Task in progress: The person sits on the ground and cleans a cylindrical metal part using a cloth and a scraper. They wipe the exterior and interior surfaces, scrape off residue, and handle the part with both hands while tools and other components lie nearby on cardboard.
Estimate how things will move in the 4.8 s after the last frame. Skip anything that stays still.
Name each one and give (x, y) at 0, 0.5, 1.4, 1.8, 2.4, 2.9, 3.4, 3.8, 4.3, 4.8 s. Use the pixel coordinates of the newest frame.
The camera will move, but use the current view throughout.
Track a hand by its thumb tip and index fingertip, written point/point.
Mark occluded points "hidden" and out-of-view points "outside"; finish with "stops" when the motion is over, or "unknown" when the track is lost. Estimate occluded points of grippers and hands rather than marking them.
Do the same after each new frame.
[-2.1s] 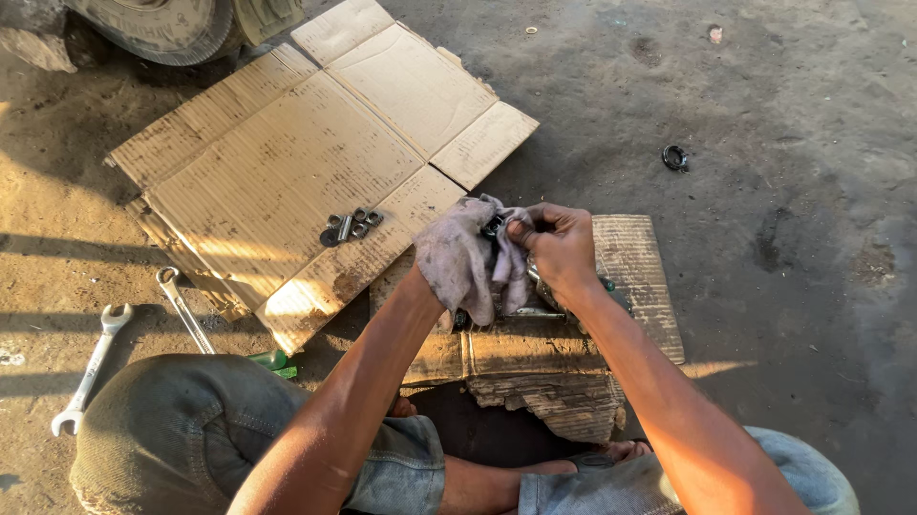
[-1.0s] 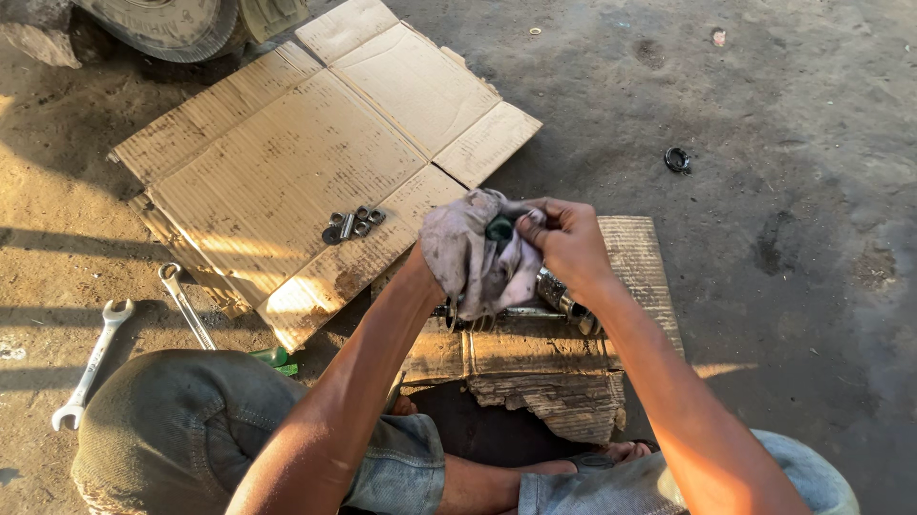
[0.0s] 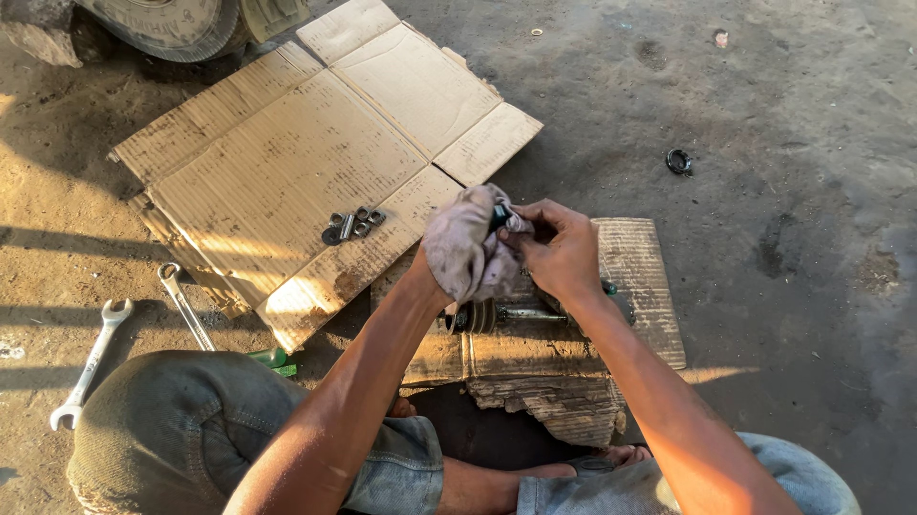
grease-stained lilac cloth: (470, 246) (466, 240) (474, 235) (487, 248) (475, 242) (485, 246) (472, 244) (447, 221) (437, 204) (442, 218)
dark green cylindrical metal cap: (500, 216) (474, 223) (476, 218) hidden hidden hidden (483, 234) (543, 216) (520, 228) (509, 221)
left hand: (498, 204)/(503, 222) (485, 197)/(484, 204) (472, 180)/(491, 195) (487, 195)/(506, 209) (464, 194)/(491, 214) (464, 200)/(500, 221) (454, 190)/(480, 202) (428, 156)/(473, 177) (353, 182)/(445, 180) (383, 193)/(445, 154)
right hand: (508, 233)/(509, 217) (501, 222)/(494, 219) (520, 224)/(521, 204) (490, 234)/(501, 218) (484, 248)/(489, 226) (509, 215)/(517, 208) (479, 263)/(474, 220) (530, 234)/(532, 196) (517, 247)/(523, 214) (514, 236)/(506, 206)

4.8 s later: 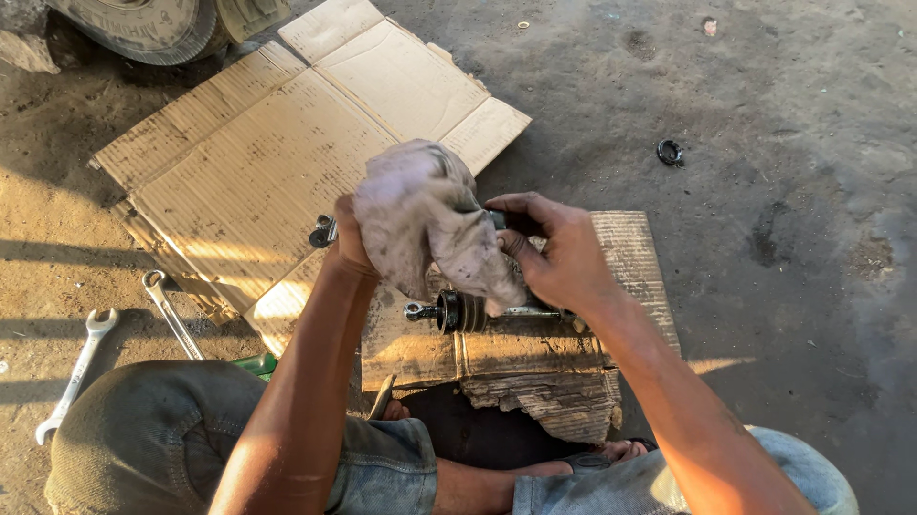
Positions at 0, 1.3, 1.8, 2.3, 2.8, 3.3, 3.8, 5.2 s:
grease-stained lilac cloth: (427, 219) (427, 228) (413, 230) (277, 136) (226, 167) (288, 151) (378, 197) (371, 205)
dark green cylindrical metal cap: (494, 220) (500, 228) (505, 211) (490, 209) (364, 192) hidden hidden hidden
dark green cylindrical metal cap: hidden hidden hidden (473, 243) (473, 243) (473, 243) (502, 252) (515, 253)
left hand: (365, 195)/(429, 154) (410, 181)/(426, 150) (461, 215)/(470, 169) (265, 122)/(242, 78) (250, 143)/(233, 127) (307, 163)/(298, 151) (413, 175)/(404, 158) (422, 178)/(419, 191)
right hand: (500, 235)/(491, 205) (496, 201)/(488, 230) (522, 210)/(524, 178) (504, 197)/(491, 187) (357, 204)/(358, 186) (445, 216)/(450, 197) (491, 266)/(504, 243) (509, 267)/(538, 255)

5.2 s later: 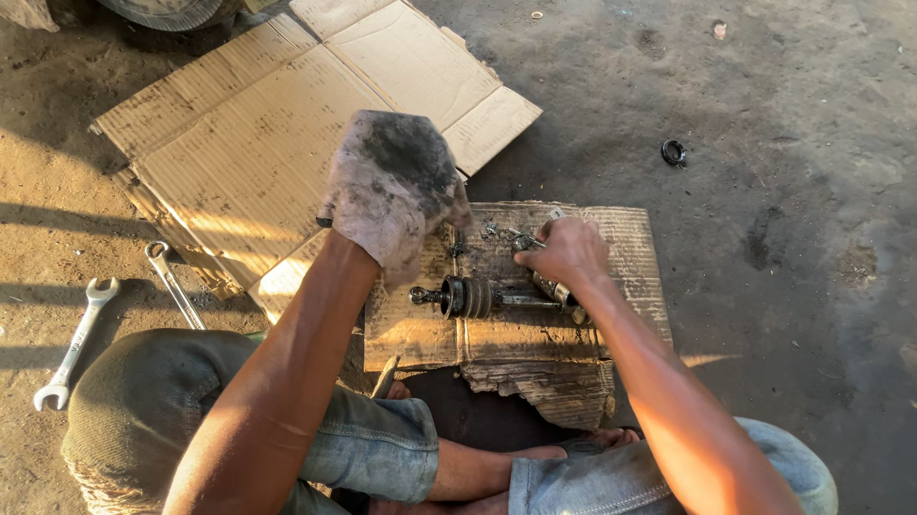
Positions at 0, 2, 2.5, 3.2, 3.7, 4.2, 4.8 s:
dark green cylindrical metal cap: (523, 243) (489, 243) hidden hidden hidden hidden (467, 249)
left hand: (445, 161)/(441, 174) (389, 125)/(382, 133) (431, 180)/(415, 194) (419, 181)/(393, 194) (388, 121)/(395, 128) (421, 175)/(410, 183) (415, 185)/(404, 181)
right hand: (517, 256)/(545, 245) (479, 258)/(503, 241) (475, 253)/(496, 250) (543, 250)/(507, 217) (532, 235)/(518, 228) (535, 245)/(502, 195) (476, 268)/(484, 247)

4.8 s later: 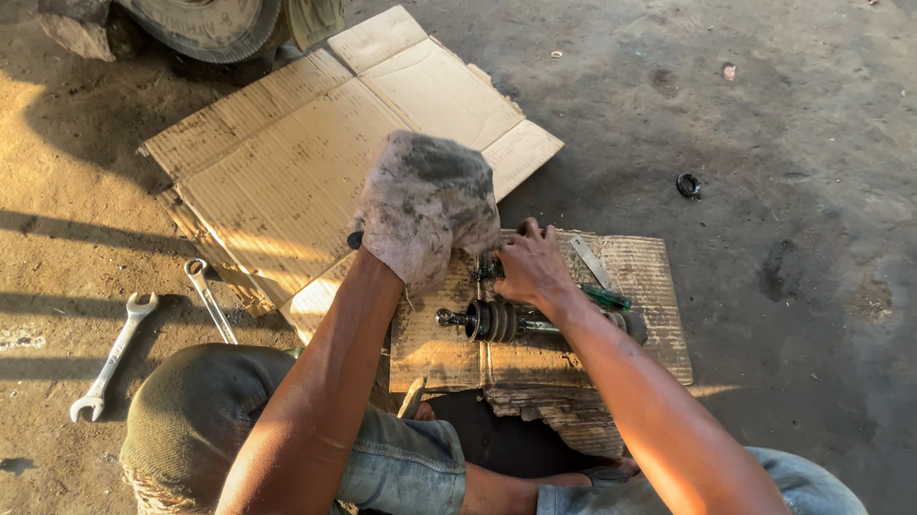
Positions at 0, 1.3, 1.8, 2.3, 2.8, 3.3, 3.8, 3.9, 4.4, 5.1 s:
grease-stained lilac cloth: (427, 203) (452, 245) (442, 248) (449, 228) (478, 234) (486, 239) (494, 253) (495, 252) (496, 249) (485, 249)
left hand: (453, 204)/(441, 199) (470, 172)/(483, 189) (458, 185)/(467, 201) (468, 158)/(469, 169) (499, 163)/(509, 186) (496, 189)/(501, 205) (501, 209)/(524, 223) (504, 211)/(534, 227) (464, 192)/(529, 208) (484, 213)/(496, 226)
right hand: (500, 286)/(508, 266) (494, 298)/(481, 274) (468, 282)/(470, 211) (477, 241)/(507, 220) (538, 284)/(547, 252) (548, 237)/(545, 234) (515, 269)/(520, 246) (524, 264)/(530, 248) (515, 274)/(522, 244) (506, 280)/(510, 249)

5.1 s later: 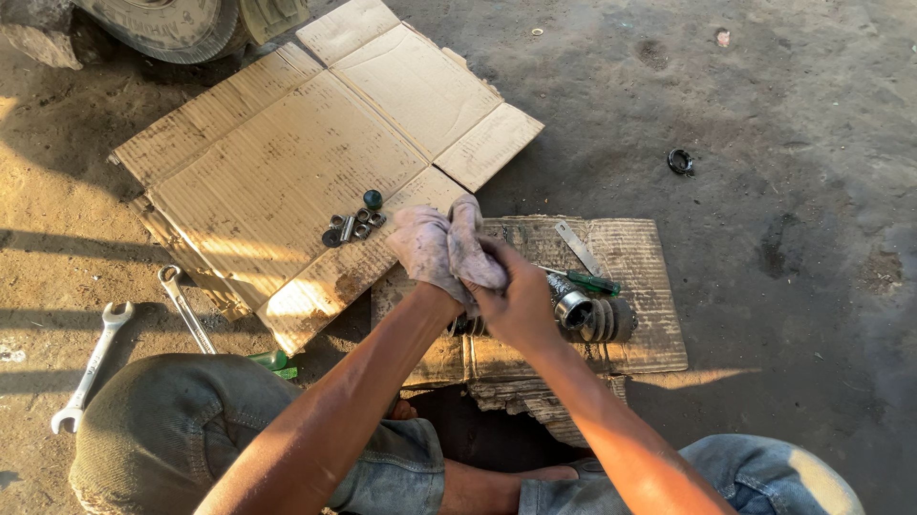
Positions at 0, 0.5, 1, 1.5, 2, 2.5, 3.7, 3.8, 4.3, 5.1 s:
grease-stained lilac cloth: (447, 246) (494, 242) (492, 240) (494, 246) (481, 243) (488, 238) (501, 251) (492, 251) (482, 227) (464, 221)
dark green cylindrical metal cap: hidden hidden (517, 233) (516, 234) (516, 236) (516, 237) hidden hidden (474, 218) (514, 229)
left hand: (448, 208)/(459, 221) (494, 186)/(546, 218) (473, 212)/(488, 212) (506, 198)/(534, 200) (484, 211)/(500, 211) (493, 214)/(509, 218) (489, 227)/(504, 230) (486, 225)/(504, 229) (462, 192)/(488, 208) (500, 205)/(516, 208)
right hand: (467, 278)/(470, 245) (533, 240)/(525, 219) (547, 230)/(526, 227) (523, 250)/(519, 236) (508, 251)/(509, 237) (525, 225)/(523, 221) (523, 228)/(532, 223) (520, 233)/(526, 221) (550, 225)/(557, 227) (506, 252)/(519, 217)

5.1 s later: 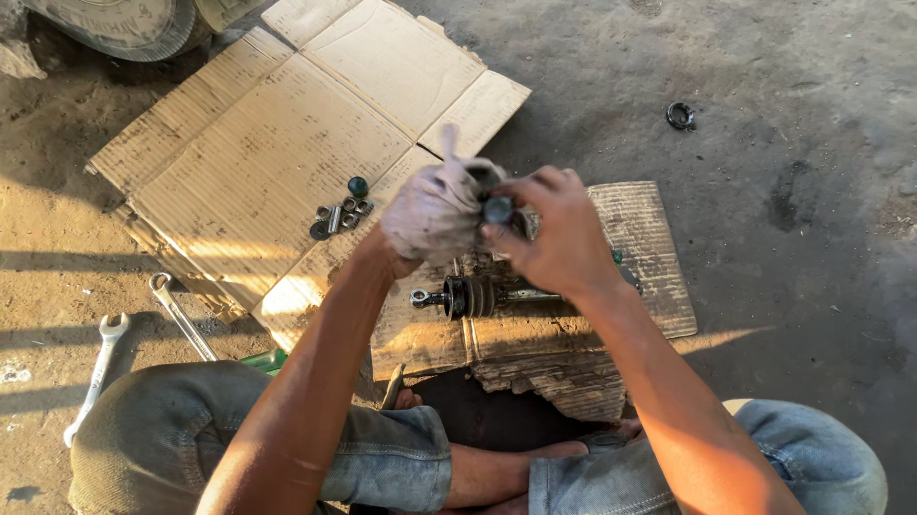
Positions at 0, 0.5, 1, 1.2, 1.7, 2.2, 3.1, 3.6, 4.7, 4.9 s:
grease-stained lilac cloth: (441, 207) (414, 202) (442, 216) (456, 222) hidden hidden hidden hidden (429, 196) (413, 197)
dark green cylindrical metal cap: (497, 212) (501, 209) (512, 214) (523, 218) (519, 211) (531, 209) (450, 265) (470, 227) (493, 245) (498, 249)
left hand: (477, 189)/(494, 191) (434, 171)/(431, 137) (451, 175)/(461, 162) (473, 190)/(484, 176) unknown
right hand: (491, 237)/(501, 199) (503, 234)/(508, 195) (520, 200)/(512, 242) (530, 199)/(533, 239) (525, 205)/(524, 221) (526, 221)/(530, 194) (451, 286)/(454, 250) (466, 247)/(470, 216) (467, 267)/(498, 217) (481, 264)/(494, 231)

